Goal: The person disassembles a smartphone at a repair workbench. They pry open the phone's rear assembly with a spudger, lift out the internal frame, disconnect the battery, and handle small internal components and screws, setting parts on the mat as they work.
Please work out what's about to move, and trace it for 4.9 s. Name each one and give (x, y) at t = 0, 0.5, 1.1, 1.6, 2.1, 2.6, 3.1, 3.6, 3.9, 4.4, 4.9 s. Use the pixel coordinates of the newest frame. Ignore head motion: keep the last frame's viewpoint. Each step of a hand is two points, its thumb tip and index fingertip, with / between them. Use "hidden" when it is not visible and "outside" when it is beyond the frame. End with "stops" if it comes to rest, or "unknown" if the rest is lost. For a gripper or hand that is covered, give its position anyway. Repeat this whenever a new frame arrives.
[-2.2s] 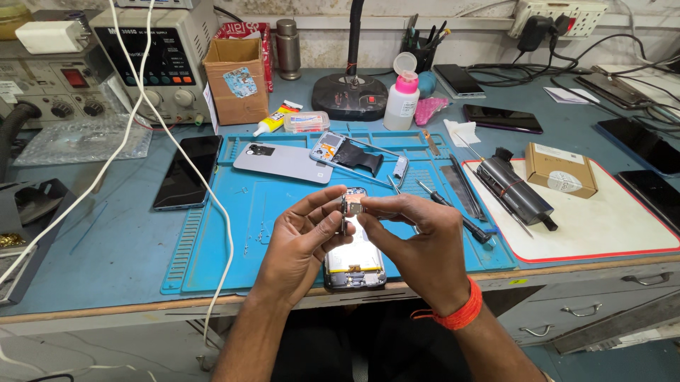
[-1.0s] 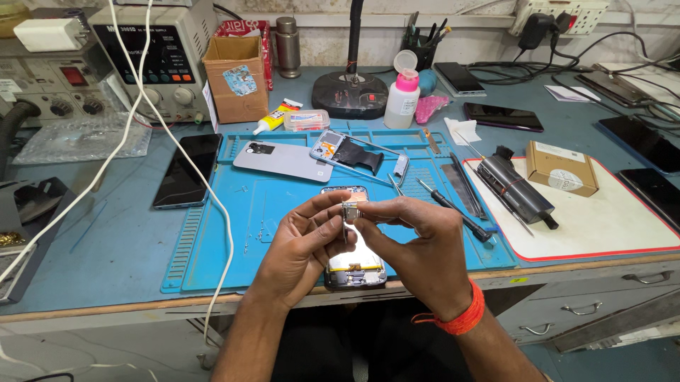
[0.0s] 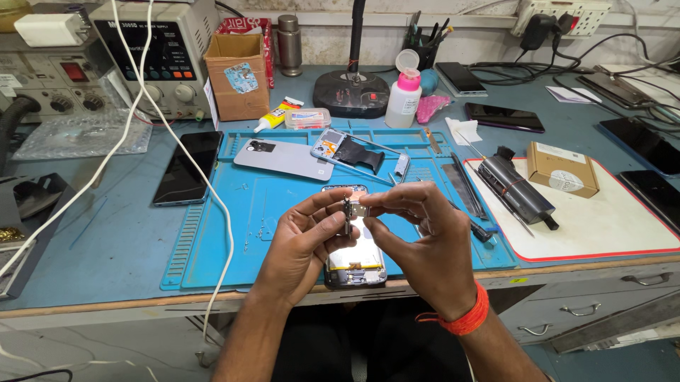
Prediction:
left hand: (340, 215)/(350, 194) (343, 216)/(352, 193) (345, 215)/(354, 194) (348, 219)/(355, 196) (348, 220)/(355, 197) (351, 221)/(356, 196) (350, 217)/(354, 194) (348, 219)/(353, 193) (347, 217)/(354, 192) (347, 218)/(354, 194) (353, 222)/(358, 195)
right hand: (366, 224)/(385, 198) (368, 220)/(391, 203) (369, 220)/(389, 205) (371, 222)/(388, 206) (373, 216)/(376, 196) (380, 215)/(375, 204) (378, 218)/(371, 207) (390, 213)/(383, 205) (383, 217)/(378, 208) (378, 217)/(375, 209) (376, 221)/(372, 212)

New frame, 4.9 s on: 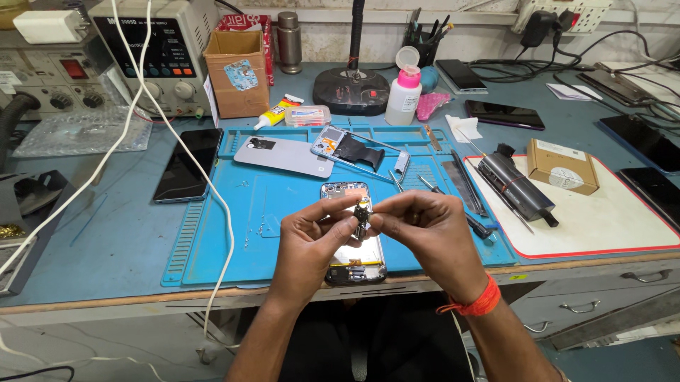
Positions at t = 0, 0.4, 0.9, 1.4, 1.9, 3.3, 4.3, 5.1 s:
small dark circuit board: (361, 221) (365, 226) (363, 221) (364, 206) (357, 206) (353, 204) (359, 206) (359, 208)
left hand: (354, 221)/(360, 195) (356, 226)/(363, 201) (353, 222)/(361, 198) (354, 216)/(363, 209) (351, 212)/(357, 205) (361, 220)/(356, 192) stops
right hand: (378, 221)/(374, 212) (378, 222)/(370, 218) (376, 228)/(370, 196) (378, 216)/(373, 215) (377, 219)/(366, 210) (385, 215)/(375, 201) (381, 221)/(374, 216) outside

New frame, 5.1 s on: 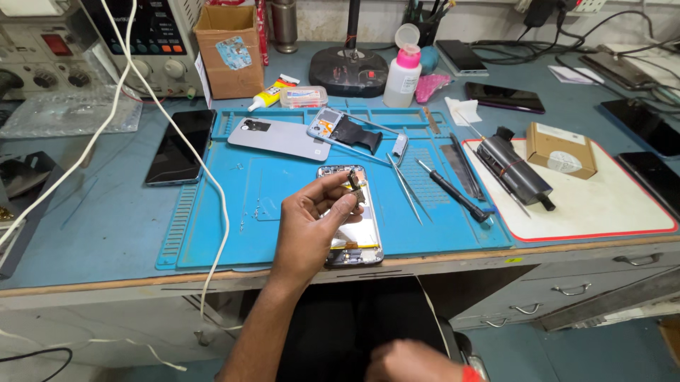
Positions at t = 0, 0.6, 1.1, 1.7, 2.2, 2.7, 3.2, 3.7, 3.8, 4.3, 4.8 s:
right hand: outside (407, 375)/(408, 374) (407, 229)/(406, 222) (379, 187)/(374, 182) (377, 190)/(374, 186) (373, 195)/(370, 193) (376, 190)/(367, 185) stops

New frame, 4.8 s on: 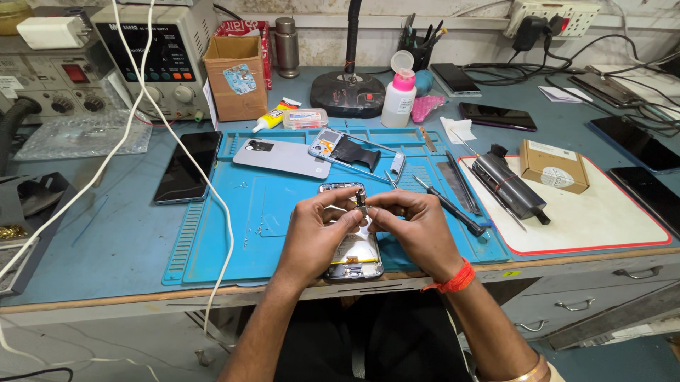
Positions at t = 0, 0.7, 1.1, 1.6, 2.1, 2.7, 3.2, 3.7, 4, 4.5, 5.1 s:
small dark circuit board: (361, 204) (364, 204) (362, 204) (363, 203) (363, 203) (361, 205) (362, 207) (362, 203) (360, 201) (345, 198) (348, 201)
left hand: (360, 216)/(362, 188) (361, 213)/(363, 190) (360, 212)/(364, 188) (360, 212)/(363, 187) (362, 215)/(366, 181) (363, 220)/(364, 186) (365, 220)/(363, 189) (363, 215)/(363, 187) (359, 214)/(358, 186) (341, 198)/(329, 178) (348, 201)/(346, 186)
right hand: (373, 212)/(366, 203) (375, 211)/(368, 204) (374, 211)/(368, 204) (373, 212)/(367, 202) (374, 212)/(369, 206) (371, 215)/(366, 208) (373, 213)/(367, 207) (372, 212)/(367, 204) (375, 207)/(368, 202) (382, 198)/(379, 197) (364, 218)/(365, 197)

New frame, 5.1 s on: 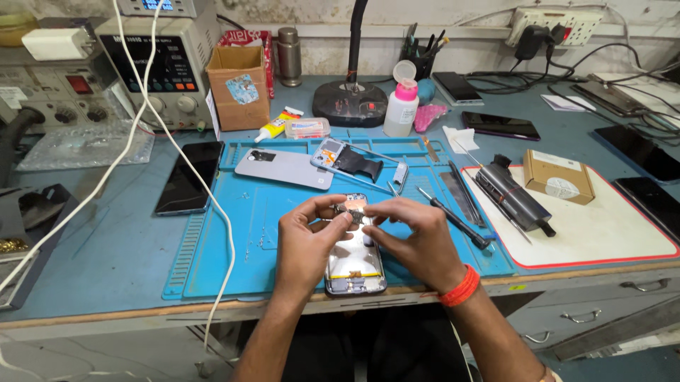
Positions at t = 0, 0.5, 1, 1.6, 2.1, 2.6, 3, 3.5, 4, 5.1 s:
small dark circuit board: (350, 213) (355, 224) (358, 225) (381, 249) (394, 226) (398, 226) (399, 229) (382, 266) (366, 284) (363, 281)
small square metal shield plate: (368, 220) hidden hidden (396, 215) stops
left hand: (349, 213)/(348, 198) (356, 222)/(357, 203) (359, 224)/(360, 205) (373, 260)/(375, 250) (383, 274)/(385, 246) (382, 267)/(386, 250) (380, 275)/(381, 250) (361, 301)/(357, 261) (353, 302)/(354, 273) (353, 296)/(351, 276)
right hand: (366, 231)/(367, 209) (372, 229)/(367, 220) (374, 227)/(370, 223) (386, 257)/(379, 245) (403, 236)/(396, 226) (407, 234)/(401, 227) (409, 239)/(401, 230) (392, 269)/(388, 261) (376, 279)/(367, 271) (377, 285)/(369, 273)

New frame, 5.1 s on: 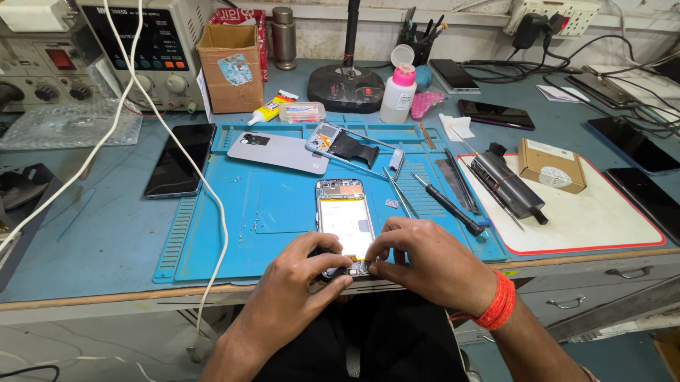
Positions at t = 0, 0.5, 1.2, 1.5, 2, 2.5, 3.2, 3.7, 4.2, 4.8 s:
left hand: (348, 283)/(347, 263) (348, 286)/(345, 266) (345, 287)/(349, 268) (347, 286)/(351, 269) (348, 285)/(350, 267) (350, 286)/(352, 266) (349, 284)/(353, 266) (349, 288)/(356, 266) (346, 288)/(354, 262) (340, 284)/(354, 250)
right hand: (372, 272)/(364, 260) (373, 273)/(367, 259) (375, 271)/(376, 268) (380, 273)/(372, 264) (376, 271)/(375, 262) (383, 271)/(377, 264) (379, 270)/(379, 265) (395, 283)/(388, 294) (382, 291)/(363, 290) (403, 290)/(390, 265)

